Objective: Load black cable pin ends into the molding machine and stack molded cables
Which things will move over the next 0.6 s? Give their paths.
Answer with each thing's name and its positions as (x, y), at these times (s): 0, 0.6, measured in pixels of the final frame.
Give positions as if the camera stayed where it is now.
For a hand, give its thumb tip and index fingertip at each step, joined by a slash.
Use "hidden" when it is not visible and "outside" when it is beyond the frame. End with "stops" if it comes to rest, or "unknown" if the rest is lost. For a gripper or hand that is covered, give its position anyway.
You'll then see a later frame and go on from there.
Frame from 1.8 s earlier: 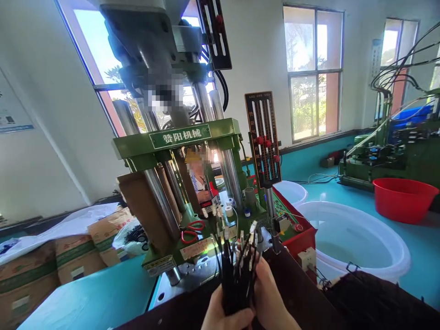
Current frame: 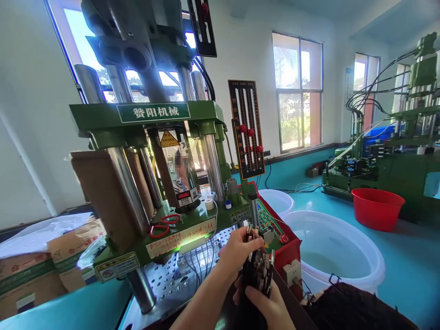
smaller bunch of black pin-end cables: (249, 249) (207, 281)
left hand: (268, 240)/(262, 240) (207, 238)/(205, 248)
right hand: (248, 284)/(243, 281) (245, 274)/(244, 270)

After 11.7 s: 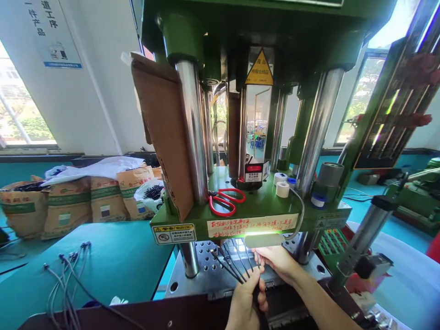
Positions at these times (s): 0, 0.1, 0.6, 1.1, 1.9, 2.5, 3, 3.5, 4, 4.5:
left hand: (260, 267)/(261, 269) (259, 265)/(261, 269) (258, 269)/(263, 269) (256, 268)/(259, 265) (256, 268)/(258, 264) (253, 265)/(257, 264) (255, 263)/(258, 265) (254, 264)/(258, 265) (251, 265)/(256, 264) (248, 264)/(255, 262)
right hand: (254, 248)/(254, 254) (254, 249)/(254, 253) (255, 251)/(262, 259) (255, 252)/(263, 258) (256, 253)/(265, 263) (257, 253)/(264, 261) (253, 249)/(260, 260) (260, 243)/(262, 256) (261, 243)/(261, 256) (260, 250)/(258, 255)

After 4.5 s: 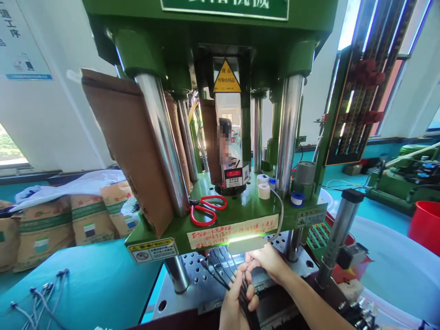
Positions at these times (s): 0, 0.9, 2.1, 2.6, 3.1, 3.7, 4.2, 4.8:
left hand: (239, 269)/(245, 266) (243, 268)/(249, 270) (249, 269)/(256, 269) (247, 269)/(246, 264) (246, 270)/(247, 271) stops
right hand: (249, 253)/(247, 258) (245, 257)/(254, 262) (238, 261)/(248, 273) (244, 258)/(252, 266) (244, 258)/(253, 264) (243, 257)/(253, 263) (248, 246)/(253, 255) (249, 247)/(251, 256)

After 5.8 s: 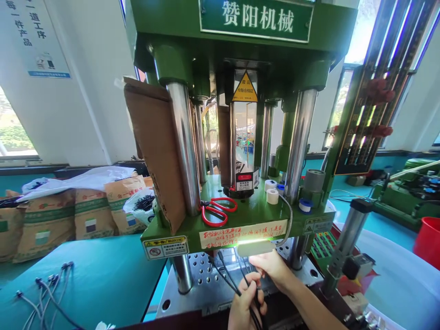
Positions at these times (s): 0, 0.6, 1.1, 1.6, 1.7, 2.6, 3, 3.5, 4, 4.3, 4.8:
bunch of black cables with molded plugs: (239, 280) (239, 281) (240, 280) (241, 283) (244, 284) (245, 277) (247, 279) (254, 282) (253, 280) (253, 278) (247, 271)
left hand: (254, 279)/(258, 276) (260, 278)/(264, 283) (251, 274)/(249, 276) (265, 282)/(267, 287) (271, 285)/(270, 290) (259, 280)/(257, 280) (259, 285)/(251, 274) (271, 294)/(270, 287) (264, 280)/(264, 278) (263, 281)/(261, 278) (257, 285)/(251, 275)
right hand: (250, 259)/(260, 268) (244, 264)/(255, 276) (251, 261)/(263, 267) (244, 265)/(247, 276) (241, 267)/(244, 278) (250, 266)/(259, 272) (250, 262)/(259, 270) (246, 256)/(253, 272) (249, 266)/(256, 275) (248, 265)/(257, 276) (252, 257)/(259, 269)

